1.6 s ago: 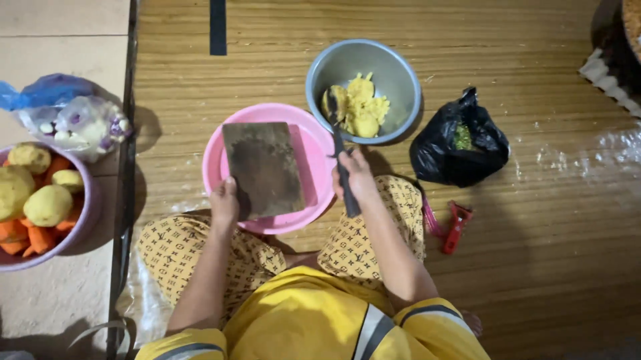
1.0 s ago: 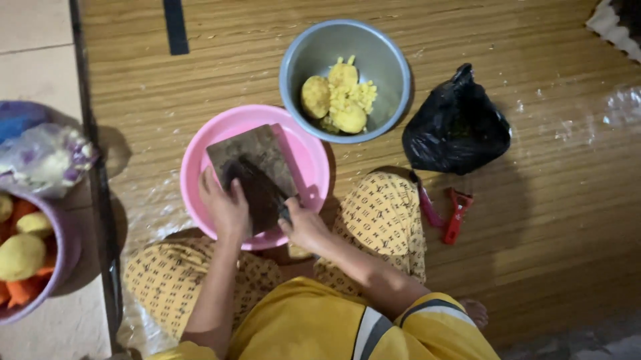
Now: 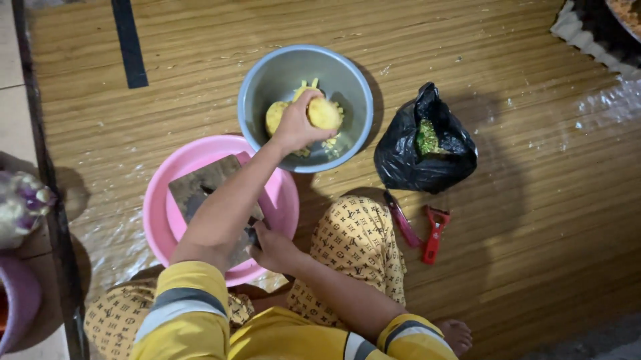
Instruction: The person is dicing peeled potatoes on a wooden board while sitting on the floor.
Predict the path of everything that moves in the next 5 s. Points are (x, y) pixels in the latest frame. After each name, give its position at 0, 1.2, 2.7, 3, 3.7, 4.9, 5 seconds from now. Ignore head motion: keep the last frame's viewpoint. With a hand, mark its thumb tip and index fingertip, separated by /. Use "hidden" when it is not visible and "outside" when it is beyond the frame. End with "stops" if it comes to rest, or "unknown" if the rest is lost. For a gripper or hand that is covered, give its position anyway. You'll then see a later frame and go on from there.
dark kitchen knife: (248, 230) (232, 237) (223, 229) (232, 236) (230, 246) (234, 243) (223, 226)
peeled potato: (324, 114) (203, 226) (204, 221) (205, 220) (208, 224) (206, 220) (207, 218)
left hand: (336, 136)/(324, 98) (228, 243)/(200, 211) (222, 246)/(201, 225) (222, 244)/(201, 225) (226, 247)/(205, 229) (220, 244)/(202, 226) (222, 244)/(203, 226)
right hand: (251, 253)/(255, 233) (241, 264)/(249, 257) (246, 250)/(252, 243) (250, 249)/(251, 262) (248, 272)/(261, 266) (244, 261)/(254, 248) (241, 256)/(248, 249)

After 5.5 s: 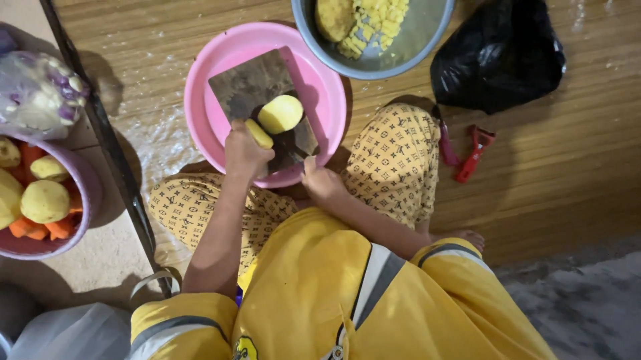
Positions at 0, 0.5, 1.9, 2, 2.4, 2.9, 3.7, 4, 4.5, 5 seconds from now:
dark kitchen knife: (295, 150) (281, 167) (283, 169) (283, 168) (272, 153) (275, 153) (281, 153) (280, 152) (280, 148) (287, 150)
left hand: (269, 156)/(247, 135) (268, 150)/(251, 133) (247, 129)/(256, 130) (255, 139)/(254, 130) (266, 153)/(250, 140) (265, 153)/(251, 140) (276, 159)/(259, 142) (272, 152)/(255, 135) (274, 154)/(256, 136) (264, 150)/(254, 134)
right hand: (302, 178)/(312, 165) (303, 196)/(314, 189) (299, 200)/(313, 194) (299, 198)/(312, 189) (288, 178)/(297, 171) (301, 178)/(311, 172) (293, 175)/(302, 168) (295, 180)/(302, 173) (299, 172)/(307, 162) (300, 177)/(308, 165)

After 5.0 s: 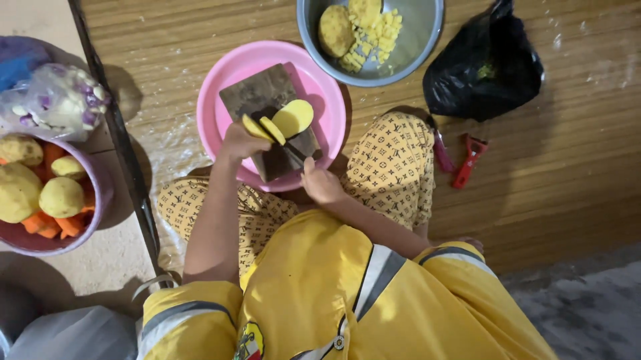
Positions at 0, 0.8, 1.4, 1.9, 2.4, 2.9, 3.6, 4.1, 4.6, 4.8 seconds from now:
dark kitchen knife: (287, 150) (299, 158) (299, 150) (288, 138) (295, 142) (285, 155) (286, 152) (287, 152) (280, 138) (287, 143)
peeled potato: (256, 129) (256, 106) (251, 120) (252, 128) (262, 131) (263, 134) (263, 131) (260, 129) (271, 134) (280, 138)
oval potato slices: (293, 118) (297, 127) (307, 119) (313, 100) stops
left hand: (266, 150)/(257, 136) (267, 113)/(235, 97) (263, 121)/(230, 117) (258, 128)/(248, 129) (257, 130)/(255, 127) (255, 133)/(254, 129) (257, 131)/(259, 126) (253, 122)/(256, 121) (265, 129)/(259, 127) (273, 136)/(267, 132)

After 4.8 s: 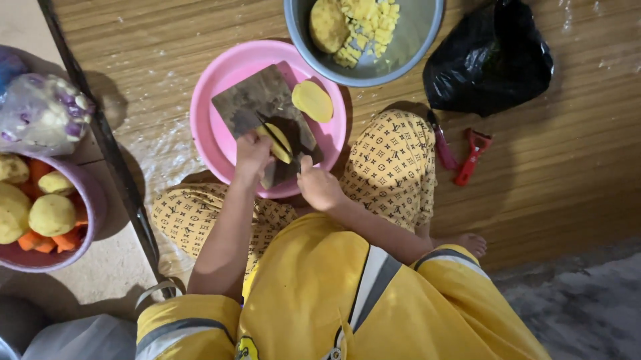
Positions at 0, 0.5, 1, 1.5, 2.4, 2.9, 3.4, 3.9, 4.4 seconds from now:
dark kitchen knife: (282, 148) (266, 129) (283, 135) (276, 146) (296, 160) (290, 143) (279, 131) (283, 143) (279, 136)
peeled potato: (275, 142) (256, 121) (256, 120) (247, 117) (240, 124) (240, 128) (250, 121) (254, 122) (257, 122)
left hand: (268, 142)/(262, 136) (259, 131)/(251, 127) (256, 129)/(251, 126) (265, 122)/(243, 104) (244, 120)/(228, 107) (259, 150)/(214, 115) (272, 143)/(224, 103) (270, 145)/(236, 101) (272, 145)/(238, 103)
right hand: (298, 175)/(305, 167) (284, 161)/(294, 145) (290, 167)/(298, 154) (287, 167)/(294, 153) (307, 189)/(315, 176) (301, 175)/(309, 168) (292, 169)/(300, 154) (292, 180)/(302, 163) (288, 167)/(298, 155)

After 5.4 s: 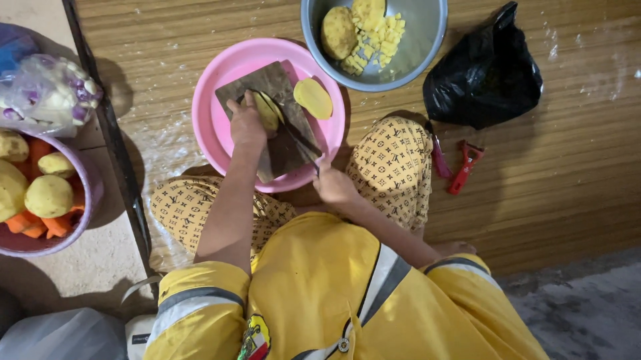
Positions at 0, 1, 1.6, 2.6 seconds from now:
dark kitchen knife: (298, 145) (280, 121) (293, 145) (282, 137)
left hand: (270, 135)/(245, 92) (257, 126)/(245, 93) (256, 127)/(245, 91) (269, 138)/(240, 94)
right hand: (309, 177)/(320, 168) (287, 147)/(295, 139) (308, 174)/(314, 169) (289, 160)/(297, 153)

